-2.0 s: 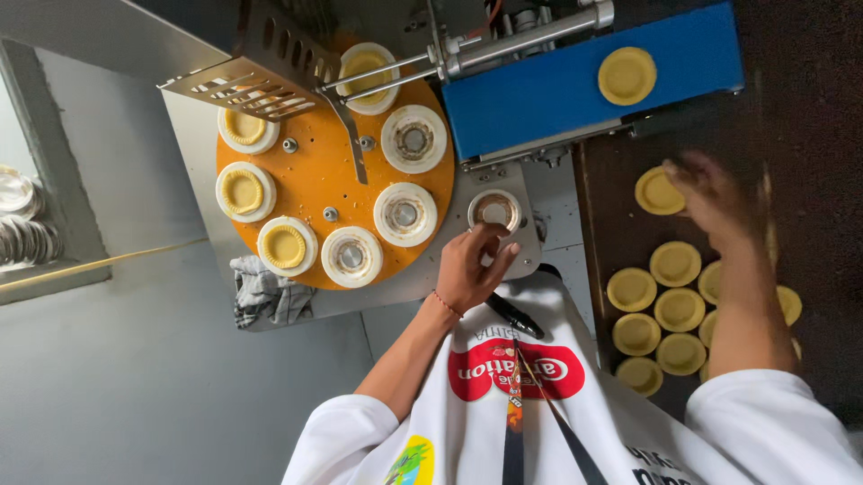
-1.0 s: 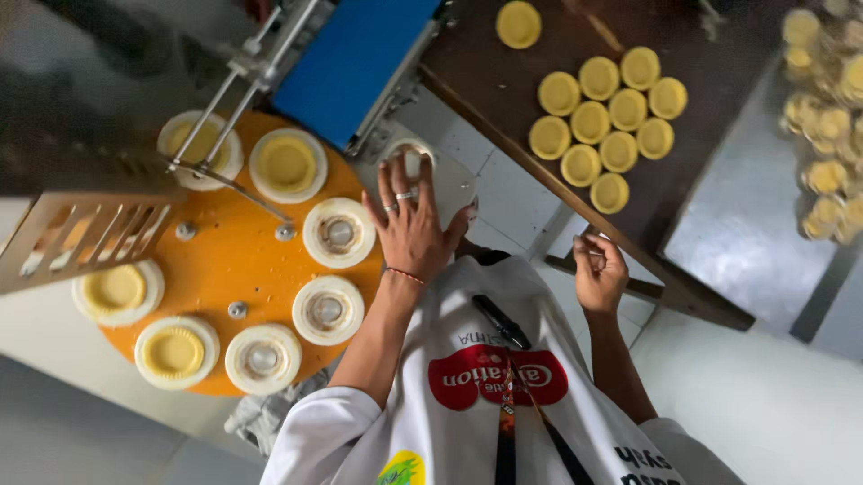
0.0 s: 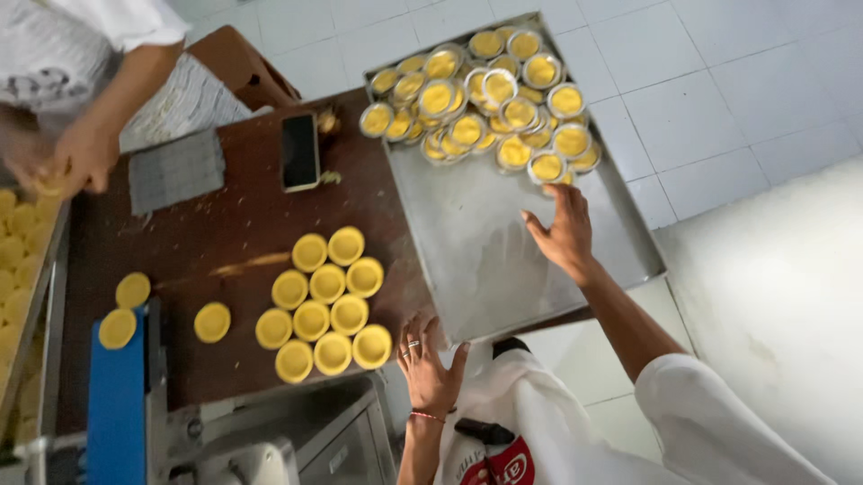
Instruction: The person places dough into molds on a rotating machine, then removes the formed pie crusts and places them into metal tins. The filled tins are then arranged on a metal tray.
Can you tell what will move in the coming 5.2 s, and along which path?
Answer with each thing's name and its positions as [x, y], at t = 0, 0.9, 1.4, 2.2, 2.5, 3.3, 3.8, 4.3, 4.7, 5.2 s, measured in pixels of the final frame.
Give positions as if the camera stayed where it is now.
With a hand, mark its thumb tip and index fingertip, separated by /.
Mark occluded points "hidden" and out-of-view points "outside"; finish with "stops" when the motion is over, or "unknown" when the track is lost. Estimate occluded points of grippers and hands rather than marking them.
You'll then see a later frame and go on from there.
stack of dough-filled metal tins: hidden hidden hidden hidden [531, 249] [525, 268] [563, 264] [524, 278] [520, 284] [512, 290]
small stack of dough-filled metal tins: hidden hidden hidden [464, 258] [464, 258] [470, 273] [480, 287] [492, 295] [486, 300] [477, 307]
left hand: [467, 353]/[436, 326] [467, 360]/[416, 355] [461, 354]/[413, 349] [486, 325]/[455, 296] [483, 297]/[452, 247] [485, 298]/[457, 246] [506, 320]/[461, 275] [523, 321]/[482, 290] [516, 320]/[475, 291] [508, 327]/[469, 298]
right hand: [526, 222]/[548, 196] [355, 119]/[363, 82] [385, 132]/[383, 95] [495, 298]/[470, 265] [558, 295]/[571, 240] [505, 293]/[507, 258] [564, 267]/[557, 243] [520, 308]/[512, 262] [516, 313]/[503, 271] [509, 320]/[496, 276]

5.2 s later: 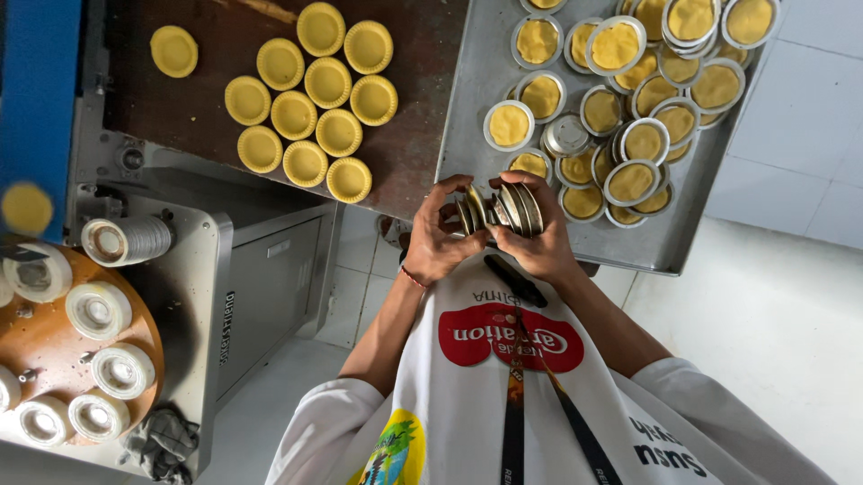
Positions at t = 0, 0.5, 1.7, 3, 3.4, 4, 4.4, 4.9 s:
stack of dough-filled metal tins: [518, 209] [491, 210] [498, 183] [204, 320] [173, 298] [147, 331] [41, 438] [68, 381]
small stack of dough-filled metal tins: [471, 210] [435, 216] [331, 230] outside outside hidden hidden hidden
left hand: [489, 242]/[468, 188] [464, 242]/[442, 190] [350, 244]/[347, 201] outside [27, 418]/[1, 425] [83, 424]/[53, 421] [34, 422]/outside [110, 415]/[79, 414]
right hand: [494, 235]/[510, 184] [469, 238]/[483, 186] [518, 187]/[500, 159] [190, 325]/[193, 295] [154, 303]/[159, 277] [144, 343]/[135, 320] [65, 451]/[26, 432] [96, 411]/[60, 377]

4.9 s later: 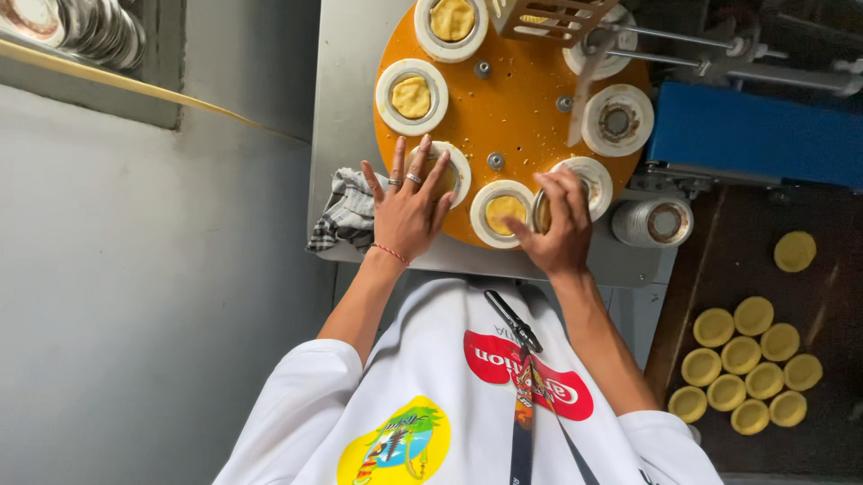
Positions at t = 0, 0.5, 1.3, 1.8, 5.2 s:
stack of dough-filled metal tins: [550, 209] [604, 224] hidden hidden hidden
left hand: [455, 200]/[450, 160] [475, 228]/[457, 184] [573, 262]/[562, 201] [643, 407]/[691, 393] unknown
right hand: [501, 226]/[540, 183] [590, 242]/[605, 198] [651, 388]/[700, 421] [640, 440]/[709, 461] outside

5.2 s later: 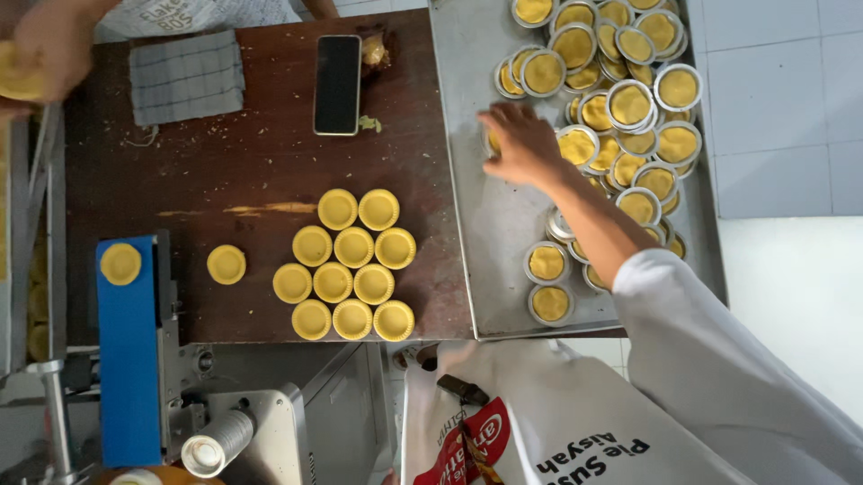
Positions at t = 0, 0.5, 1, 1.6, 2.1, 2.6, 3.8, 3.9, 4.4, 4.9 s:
stack of dough-filled metal tins: [496, 139] [519, 80] [504, 100] [380, 432] outside outside outside hidden hidden hidden
right hand: [492, 171]/[482, 125] [517, 123]/[515, 76] [503, 131]/[503, 82] [388, 439]/[368, 426] outside outside outside outside outside outside

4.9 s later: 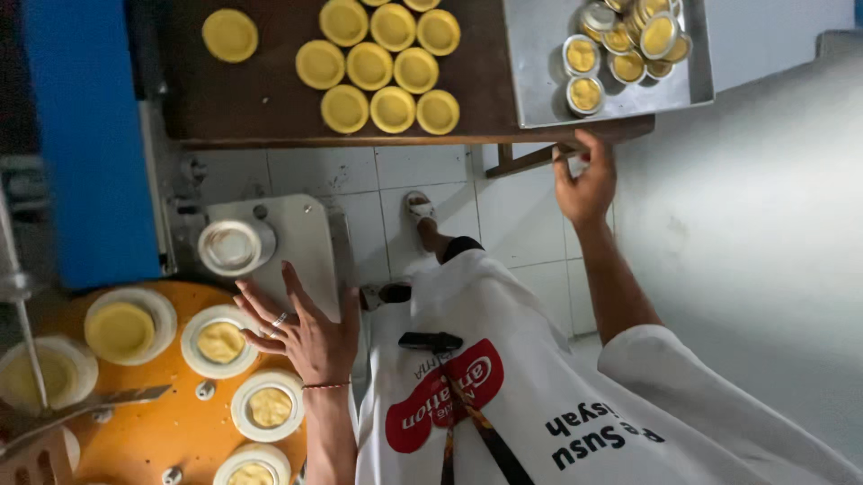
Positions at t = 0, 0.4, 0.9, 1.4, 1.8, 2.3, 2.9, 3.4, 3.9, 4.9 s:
stack of dough-filled metal tins: [584, 94] [571, 100] [655, 31] [661, 1] [636, 18] [634, 0] [412, 234] [222, 410] [304, 323] [142, 60]
small stack of dough-filled metal tins: [581, 55] [581, 55] [581, 55] [511, 111] [506, 127] [473, 163] [339, 364] [294, 392] [312, 427] hidden
left hand: [327, 305]/[285, 260] [463, 219]/[400, 188] [574, 106]/[567, 60] [558, 108]/[553, 55] [560, 113]/[539, 65] [484, 127]/[499, 115] [351, 376]/[328, 420] [294, 422]/[256, 470] outside [254, 321]/[214, 334]
right hand: [559, 160]/[580, 140] [544, 133]/[581, 80] [634, 80]/[639, 24] [648, 55]/outside [623, 66]/[618, 9] outside [431, 230]/[381, 229] [256, 403]/[183, 417] [281, 302]/[277, 315] [102, 45]/[107, 50]

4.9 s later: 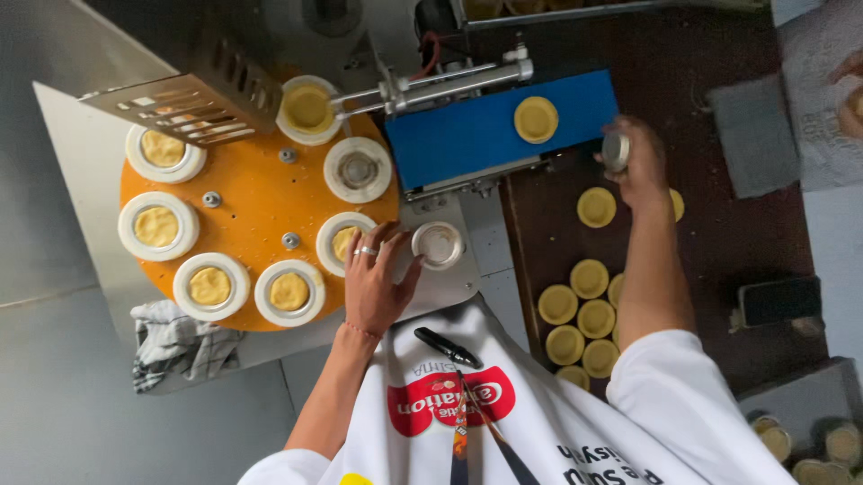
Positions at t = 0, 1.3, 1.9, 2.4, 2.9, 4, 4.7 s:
stack of dough-filled metal tins: [616, 151] [589, 169] [395, 164] [530, 226] [550, 185] [429, 273] [473, 141]
left hand: [422, 266]/[412, 239] [398, 289]/[375, 253] [343, 301]/[306, 280] [386, 282]/[347, 240] [381, 285]/[340, 250] [423, 315]/[407, 303] [351, 355]/[310, 298]
right hand: [627, 129]/[620, 125] [610, 145]/[590, 143] [390, 148]/[382, 144] [551, 211]/[538, 209] [570, 170]/[546, 163] [439, 254]/[426, 254] [467, 109]/[457, 124]

